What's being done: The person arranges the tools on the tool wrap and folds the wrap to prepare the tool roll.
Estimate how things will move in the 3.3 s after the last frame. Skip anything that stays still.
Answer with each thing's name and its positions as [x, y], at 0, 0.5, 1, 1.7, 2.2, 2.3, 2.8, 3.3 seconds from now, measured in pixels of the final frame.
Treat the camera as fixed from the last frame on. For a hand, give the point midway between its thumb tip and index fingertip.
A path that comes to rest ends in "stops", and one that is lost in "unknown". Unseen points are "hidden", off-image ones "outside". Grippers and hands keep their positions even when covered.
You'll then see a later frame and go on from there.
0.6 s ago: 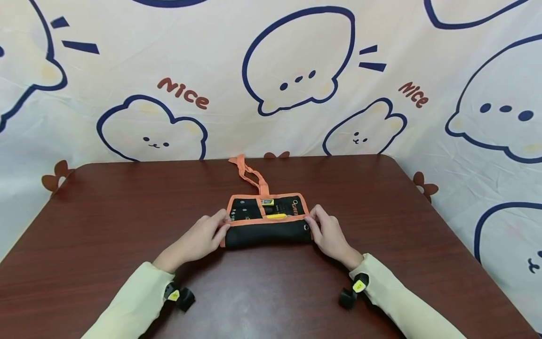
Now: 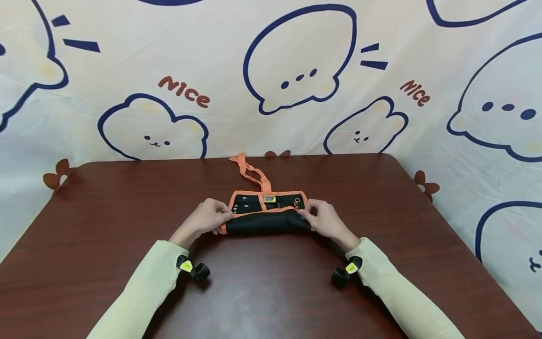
black tool wrap with orange trim: [267, 215] [267, 214] [269, 211] [267, 207] [267, 201] stops
left hand: [227, 217] [228, 214] [246, 225] [243, 203] [242, 192] [242, 192] [241, 193] [239, 188]
right hand: [296, 214] [280, 220] [284, 213] [284, 196] [282, 185] [282, 185] [283, 185] [292, 176]

